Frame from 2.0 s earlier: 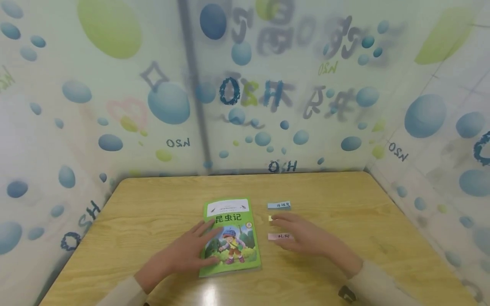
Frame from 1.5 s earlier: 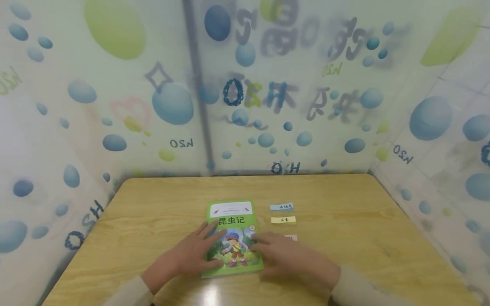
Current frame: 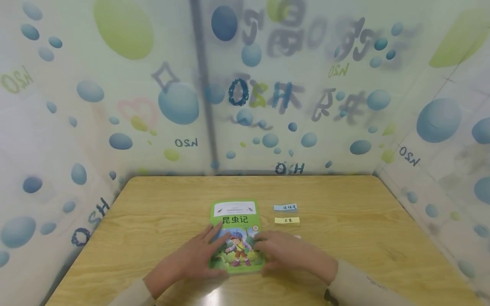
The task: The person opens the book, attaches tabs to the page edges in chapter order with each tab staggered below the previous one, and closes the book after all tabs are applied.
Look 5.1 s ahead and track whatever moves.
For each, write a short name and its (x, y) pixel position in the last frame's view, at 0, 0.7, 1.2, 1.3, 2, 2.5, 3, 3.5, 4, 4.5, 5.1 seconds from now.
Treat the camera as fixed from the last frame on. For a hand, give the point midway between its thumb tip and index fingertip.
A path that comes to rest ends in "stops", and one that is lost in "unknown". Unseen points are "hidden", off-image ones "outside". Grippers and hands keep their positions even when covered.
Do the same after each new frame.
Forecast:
green illustrated paperback book: (236, 236) (236, 236) (235, 235) (235, 234) (236, 234) (236, 234) (235, 234) (230, 234) (229, 235) (221, 234) (212, 235)
left hand: (225, 252) (224, 254) (227, 252) (227, 252) (219, 248) (218, 247) (214, 244) (190, 224) (186, 215) (186, 219) (205, 253)
right hand: (253, 262) (253, 262) (253, 258) (252, 256) (268, 245) (262, 259) (259, 261) (259, 261) (259, 260) (255, 260) (240, 261)

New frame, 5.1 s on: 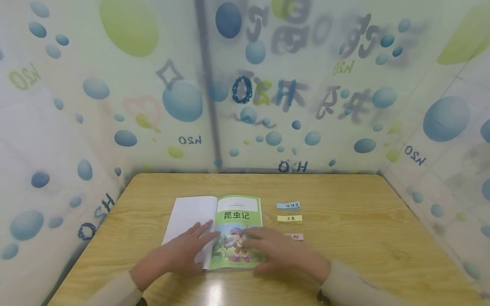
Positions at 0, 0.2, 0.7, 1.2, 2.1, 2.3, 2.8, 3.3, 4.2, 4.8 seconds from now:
green illustrated paperback book: (214, 232) (216, 232) (222, 229) stops
left hand: (207, 249) (216, 250) (230, 245) (230, 245) (234, 247) (234, 244) (230, 240) (210, 228) (196, 231) (216, 235)
right hand: (242, 258) (236, 260) (245, 256) (247, 257) (257, 246) (261, 240) (266, 227) (273, 231) (264, 250) (255, 255)

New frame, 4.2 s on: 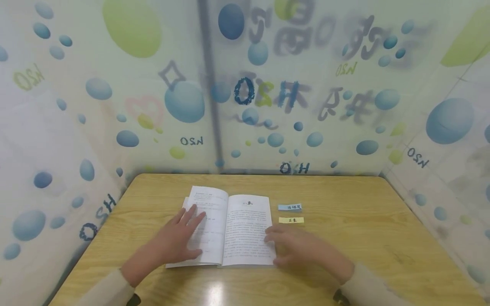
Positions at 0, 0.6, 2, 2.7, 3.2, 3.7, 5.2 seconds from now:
left hand: (198, 232) (217, 237) unknown
right hand: (266, 252) (257, 257) (258, 257) (259, 256) (258, 250) (266, 233) (271, 239)

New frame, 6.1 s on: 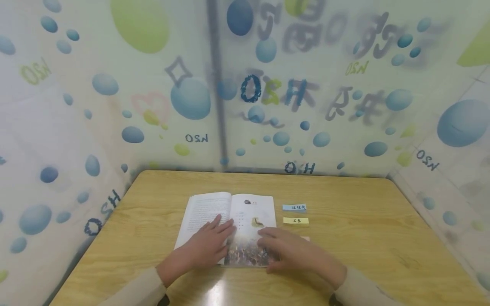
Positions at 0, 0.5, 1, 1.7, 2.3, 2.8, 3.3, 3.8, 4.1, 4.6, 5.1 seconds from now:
left hand: (227, 236) (224, 237) (224, 237) (231, 242) (245, 246) (242, 245) (236, 240) (222, 232) (218, 215) (212, 211) (223, 227)
right hand: (259, 259) (262, 258) (265, 256) (266, 252) (266, 244) (271, 239) (278, 236) (279, 242) (277, 244) (273, 246) (262, 255)

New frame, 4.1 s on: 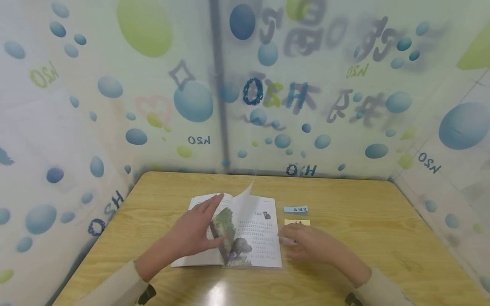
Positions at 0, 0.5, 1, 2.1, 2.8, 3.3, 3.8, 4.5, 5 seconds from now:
left hand: (219, 216) (213, 212) (225, 228) (227, 232) (231, 235) stops
right hand: (278, 246) (274, 248) (263, 256) (260, 258) (262, 256) (278, 234) (295, 217) (296, 211) (296, 213)

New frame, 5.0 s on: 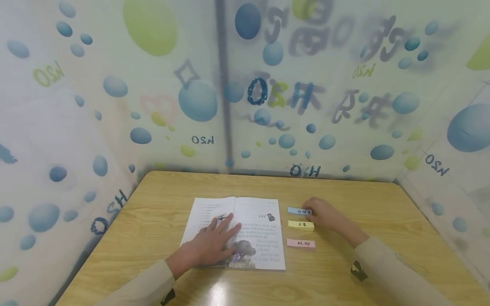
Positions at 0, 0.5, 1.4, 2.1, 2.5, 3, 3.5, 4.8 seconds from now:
blue sticky tab pad: (300, 211) (307, 208) (294, 212) (279, 216) (272, 220) (269, 224) stops
left hand: (234, 236) (231, 230) (231, 222) (251, 218) (259, 222) (261, 227) stops
right hand: (300, 215) (308, 210) (294, 216) (281, 221) (273, 224) (269, 228) stops

